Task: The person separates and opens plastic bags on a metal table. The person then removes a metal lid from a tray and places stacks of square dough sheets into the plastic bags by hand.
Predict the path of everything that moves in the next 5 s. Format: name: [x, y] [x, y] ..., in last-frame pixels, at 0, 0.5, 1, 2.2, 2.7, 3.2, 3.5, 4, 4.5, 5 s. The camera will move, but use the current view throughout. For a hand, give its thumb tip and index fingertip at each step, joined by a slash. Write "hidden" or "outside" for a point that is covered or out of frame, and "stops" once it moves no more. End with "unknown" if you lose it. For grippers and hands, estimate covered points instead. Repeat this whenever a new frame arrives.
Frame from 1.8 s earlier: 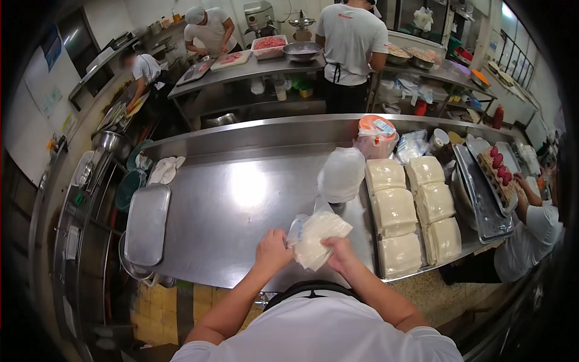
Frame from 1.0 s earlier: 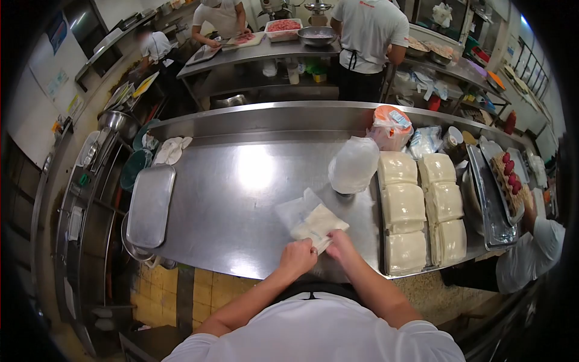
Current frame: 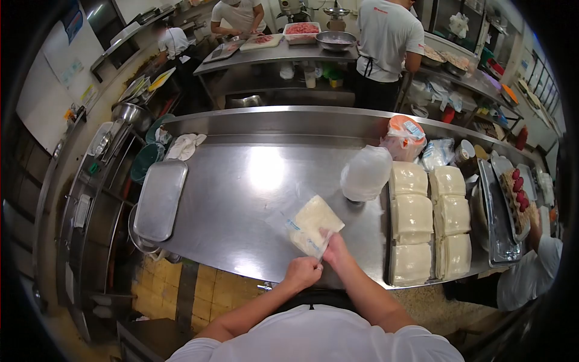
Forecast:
stack of square dough sheets: [316, 225] [314, 228] [305, 234] [305, 229] [305, 230] [325, 233] [324, 239] [310, 220] [309, 204] [305, 229]
clear plastic bag with blue print: [297, 226] [292, 228] [294, 229] [298, 233] [302, 233] [329, 242] [328, 244] [310, 227] [309, 204] [306, 239]
left hand: [321, 265]/[317, 266] [326, 236]/[321, 232] [332, 246]/[332, 243] [298, 269]/[297, 269] [319, 258]/[317, 250] [316, 233]/[310, 220] [297, 241]/[303, 242] [286, 243]/[286, 241] [279, 198]/[279, 195] [288, 268]/[284, 264]
right hand: [320, 230]/[315, 224] [320, 235]/[311, 233] [312, 238]/[307, 236] [311, 229]/[308, 226] [311, 235]/[307, 235] [327, 239]/[319, 235] [342, 237]/[329, 232] [309, 247]/[309, 233] [344, 191]/[341, 187] [339, 265]/[342, 261]

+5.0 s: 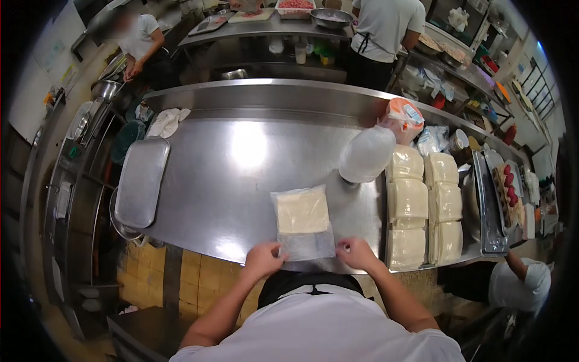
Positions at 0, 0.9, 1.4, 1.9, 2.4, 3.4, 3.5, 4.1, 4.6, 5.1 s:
stack of square dough sheets: [302, 212] [307, 212] [309, 196] [303, 214] [301, 211] [297, 218] [300, 209] [273, 147] [270, 125] [270, 125]
clear plastic bag with blue print: [303, 223] [309, 222] [309, 196] [303, 221] [301, 211] [297, 215] [301, 207] [274, 148] [270, 127] [270, 126]
left hand: [286, 254]/[281, 250] [279, 194]/[268, 195] [278, 187]/[282, 189] [282, 247]/[282, 247] [317, 243]/[311, 217] [264, 198]/[287, 207] [268, 207]/[285, 212] [250, 136]/[252, 138] [272, 133]/[268, 118] [281, 139]/[277, 123]
right hand: [339, 251]/[340, 245] [324, 188]/[328, 197] [335, 178]/[331, 188] [327, 238]/[330, 246] [324, 209]/[328, 205] [294, 184]/[300, 189] [302, 181]/[307, 188] [283, 133]/[285, 138] [287, 155]/[292, 154] [327, 165]/[329, 162]

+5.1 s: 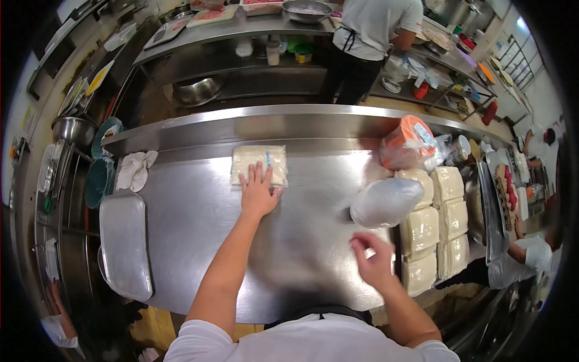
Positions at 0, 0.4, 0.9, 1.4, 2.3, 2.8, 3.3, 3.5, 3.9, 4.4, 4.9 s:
clear plastic bag with blue print: hidden [397, 207] [424, 288] [378, 283] [384, 281] [370, 278] [374, 256] [389, 269] [382, 291] [403, 325] [410, 335]
stack of square dough sheets: [421, 272] [421, 272] [421, 272] [421, 272] [426, 276] [453, 270] [391, 315] [374, 315] [376, 311] [386, 336] [400, 343]
left hand: [279, 188]/[270, 167] [336, 253]/[331, 233] [394, 289]/[397, 282] [374, 280]/[373, 267] [379, 280]/[379, 271] [368, 269]/[363, 263] [368, 258]/[360, 248] [387, 278]/[385, 267] [384, 309]/[388, 299] [398, 339]/[405, 331] [383, 354]/[384, 352]
right hand: [355, 244]/[356, 238] [422, 190]/[420, 181] [482, 264]/[473, 265] [424, 297]/[429, 278] [424, 288]/[425, 276] [471, 274]/[463, 260] [410, 324]/[399, 307] [390, 325]/[378, 305] [387, 322]/[382, 303] [397, 344]/[393, 330] [407, 351]/[410, 340]

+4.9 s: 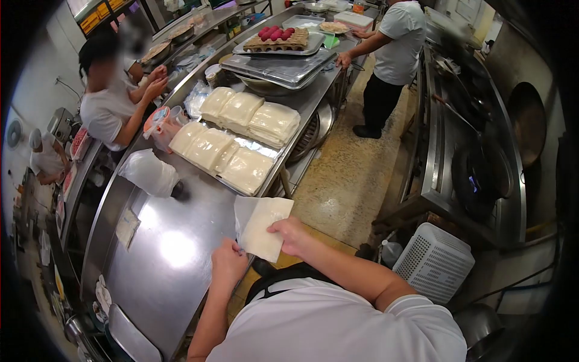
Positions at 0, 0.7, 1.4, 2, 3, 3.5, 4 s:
clear plastic bag with blue print: [246, 215] [217, 261] [160, 240] [158, 240] [165, 237] [159, 243] [148, 247]
stack of square dough sheets: [266, 228] [225, 234] [175, 232] [172, 234] [169, 234] [171, 240] [159, 245]
left hand: [241, 252]/[235, 250] [207, 215]/[205, 207] [163, 255]/[164, 260] [163, 251]/[165, 256] [163, 260]/[163, 265] [168, 240]/[170, 245] [153, 237]/[152, 242]
right hand: [268, 230]/[263, 219] [218, 248]/[212, 239] [167, 230]/[164, 226] [168, 233]/[169, 235] [163, 231]/[164, 231] [171, 236]/[175, 237] [157, 244]/[159, 249]

